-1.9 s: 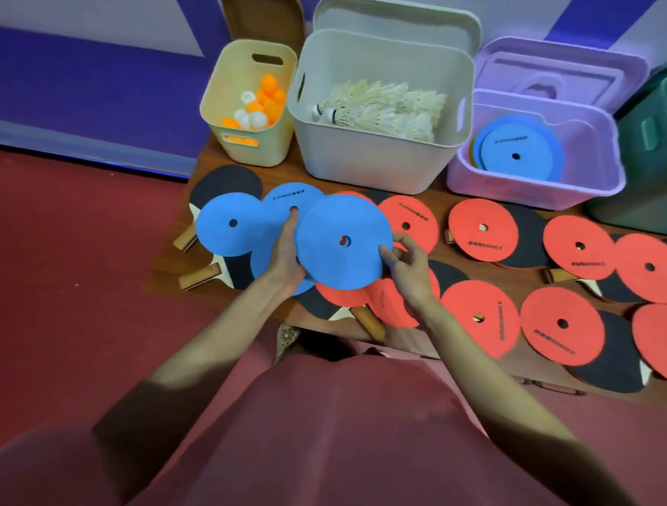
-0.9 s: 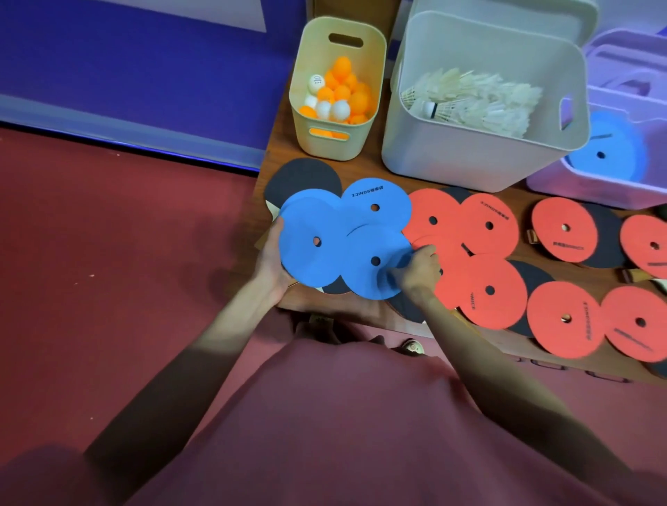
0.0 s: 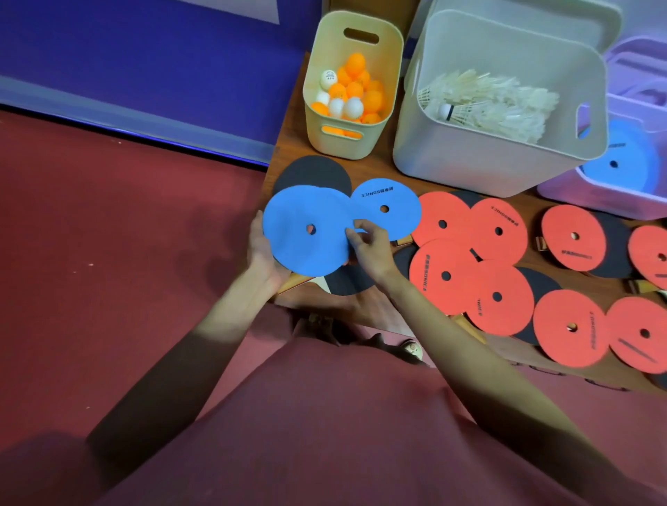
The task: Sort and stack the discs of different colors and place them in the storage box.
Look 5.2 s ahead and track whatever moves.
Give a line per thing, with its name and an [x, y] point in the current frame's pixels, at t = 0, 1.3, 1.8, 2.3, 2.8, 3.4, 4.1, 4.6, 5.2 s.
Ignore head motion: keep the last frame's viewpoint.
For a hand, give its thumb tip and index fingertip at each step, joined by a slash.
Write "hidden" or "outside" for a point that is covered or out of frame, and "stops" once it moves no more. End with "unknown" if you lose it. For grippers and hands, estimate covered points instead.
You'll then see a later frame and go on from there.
blue disc: [310, 230] [296, 207] hidden hidden hidden hidden hidden hidden hidden
blue disc: [326, 213] [348, 181] [313, 210] [315, 208] [344, 204] hidden hidden hidden hidden
blue disc: [385, 209] [385, 209] [385, 209] [384, 209] [425, 194] [489, 202] [662, 166] [628, 157] [617, 162]
left hand: [271, 211]/[300, 211] [253, 190]/[282, 190] [270, 191]/[301, 188] [273, 185]/[306, 185] [310, 172]/[339, 181] [487, 167]/[499, 177] [647, 123]/[663, 140] [614, 140]/[602, 141] [634, 171]/[634, 158]
right hand: [350, 229]/[347, 234] [393, 187]/[396, 179] [371, 209]/[371, 207] [403, 217]/[425, 204] [465, 204]/[461, 188] [533, 213]/[532, 191] outside outside/[665, 168] outside

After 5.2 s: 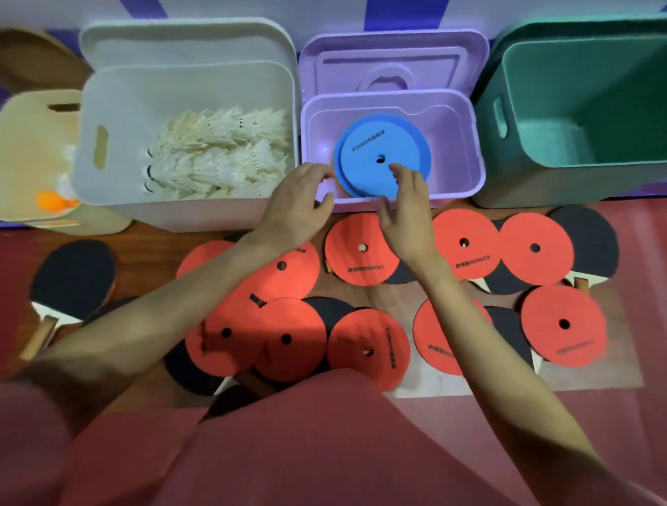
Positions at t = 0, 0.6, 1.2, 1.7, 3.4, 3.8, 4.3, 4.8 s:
red disc: [226, 333] [226, 333] [225, 335] [259, 308] [198, 302] [188, 303] hidden hidden
red disc: [287, 339] [287, 339] [287, 339] [287, 339] [278, 344] [227, 295] [210, 297] [192, 299]
left hand: [324, 194]/[328, 176] [191, 314]/[193, 295] [193, 285]/[177, 270] [197, 275]/[194, 272] [151, 275]/[196, 273] [151, 273]/[197, 271] unknown
right hand: [388, 200]/[392, 169] [271, 327]/[267, 299] [251, 333]/[259, 314] [296, 318]/[294, 308] [315, 345]/[313, 320] [269, 306]/[258, 286] [259, 287]/[267, 273] [290, 282]/[323, 280]

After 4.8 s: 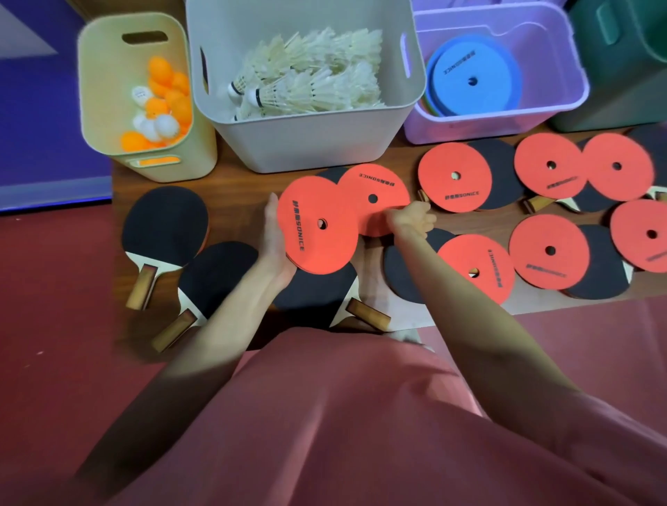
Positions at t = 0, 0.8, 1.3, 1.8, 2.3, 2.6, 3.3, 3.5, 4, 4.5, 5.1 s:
red disc: [372, 199] [332, 224] [345, 239] [376, 232] [417, 246] [459, 248] hidden hidden hidden hidden hidden
red disc: [474, 272] [474, 272] [474, 272] [475, 274] [510, 256] [507, 232] [508, 153] [515, 95] [479, 67] [476, 76] [476, 76]
left hand: [274, 196]/[312, 197] [274, 197]/[312, 198] [303, 213]/[325, 222] [338, 204]/[360, 213] [374, 224]/[402, 220] [428, 222]/[456, 215] [477, 116]/[497, 128] [497, 47]/[492, 74] [450, 64]/[441, 70] [477, 80]/[482, 69] [434, 184]/[431, 169]
right hand: [389, 213]/[419, 210] [368, 228]/[368, 208] [410, 245]/[416, 233] [485, 267]/[510, 259] [548, 238]/[552, 228] [552, 226]/[560, 215] [543, 149]/[541, 165] [550, 85]/[546, 99] [523, 57]/[515, 74] [531, 99]/[530, 82] [480, 183]/[490, 177]

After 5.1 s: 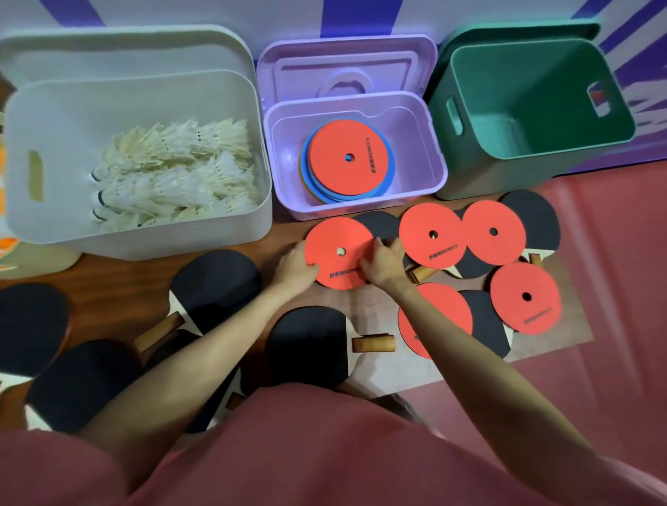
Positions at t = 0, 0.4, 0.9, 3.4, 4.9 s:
red disc: [341, 251] [350, 257] [398, 281] hidden hidden
red disc: [436, 319] [436, 319] [436, 319] [454, 290] hidden
red disc: [525, 297] [525, 297] [525, 297] [543, 294] [405, 265]
left hand: [314, 265]/[314, 248] [327, 260]/[309, 229] [396, 286]/[390, 271] [468, 282]/[469, 279] [375, 255]/[387, 253]
right hand: [364, 258]/[375, 250] [385, 262]/[387, 255] [437, 290]/[444, 284] [580, 300]/[577, 287] [454, 242]/[467, 238]

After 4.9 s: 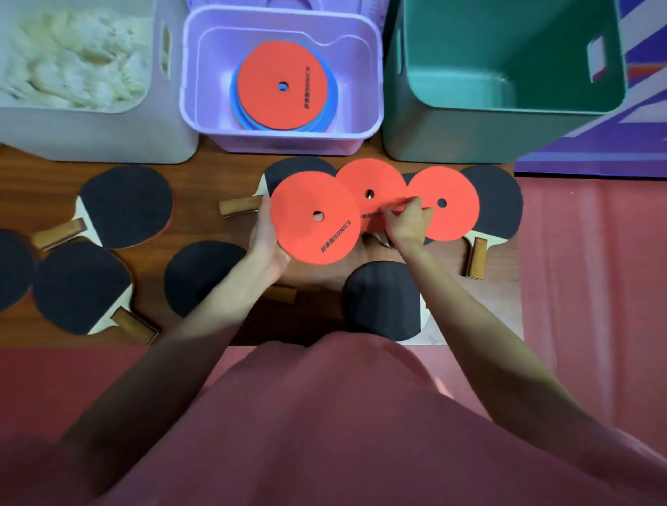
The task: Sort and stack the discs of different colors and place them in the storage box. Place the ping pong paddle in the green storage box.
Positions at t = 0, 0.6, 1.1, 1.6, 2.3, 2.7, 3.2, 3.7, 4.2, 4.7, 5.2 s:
red disc: [370, 194] [380, 199] [357, 208] [371, 221] [378, 224] [344, 224] hidden hidden hidden hidden hidden
red disc: [442, 203] [442, 203] [442, 203] [442, 203] [439, 208] [442, 202] [335, 211] [311, 148] [282, 71] [281, 82] [281, 82]
right hand: [387, 206]/[406, 205] [419, 206]/[419, 194] [399, 215]/[401, 201] [436, 212]/[440, 202] [461, 223]/[486, 209] [487, 218]/[487, 195] [375, 208]/[373, 181] [347, 143]/[349, 131] [319, 68]/[323, 65] [334, 90]/[340, 71] [448, 240]/[455, 224]

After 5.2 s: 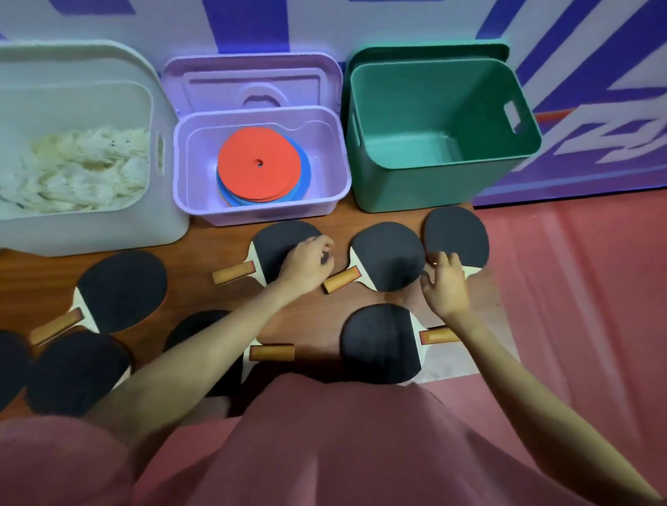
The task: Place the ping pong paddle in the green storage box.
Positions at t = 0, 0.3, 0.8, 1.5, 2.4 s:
black ping pong paddle: [455, 242] [455, 242] [455, 241] [534, 173] [474, 100]
black ping pong paddle: [385, 258] [385, 258] [387, 258] [449, 216] [427, 141]
left hand: [329, 258]/[331, 246] [357, 275]/[341, 267] [355, 287]/[342, 276] [404, 250]/[392, 243] [411, 152]/[397, 146]
right hand: [428, 276]/[431, 261] [449, 289]/[470, 283] [453, 279]/[456, 288] [531, 245]/[551, 262] [513, 126]/[525, 131]

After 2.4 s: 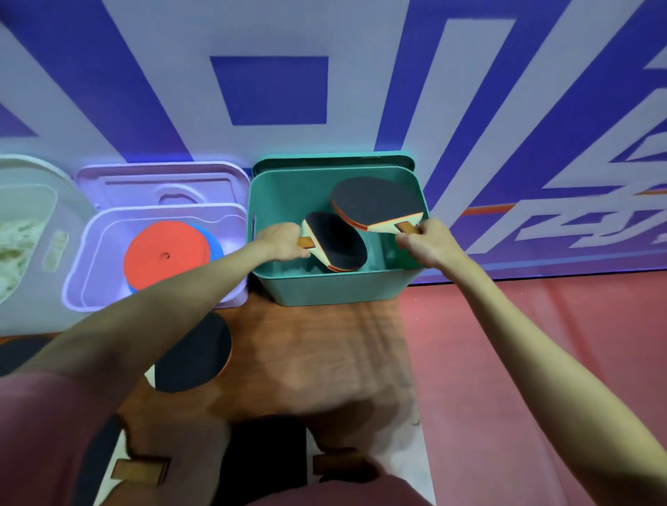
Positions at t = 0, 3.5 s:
black ping pong paddle: [268, 459] [266, 329]
black ping pong paddle: [81, 464] [99, 359]
left hand: [311, 254]/[293, 249] [147, 426]/[140, 428]
right hand: [400, 238]/[409, 245] [305, 377]/[321, 363]

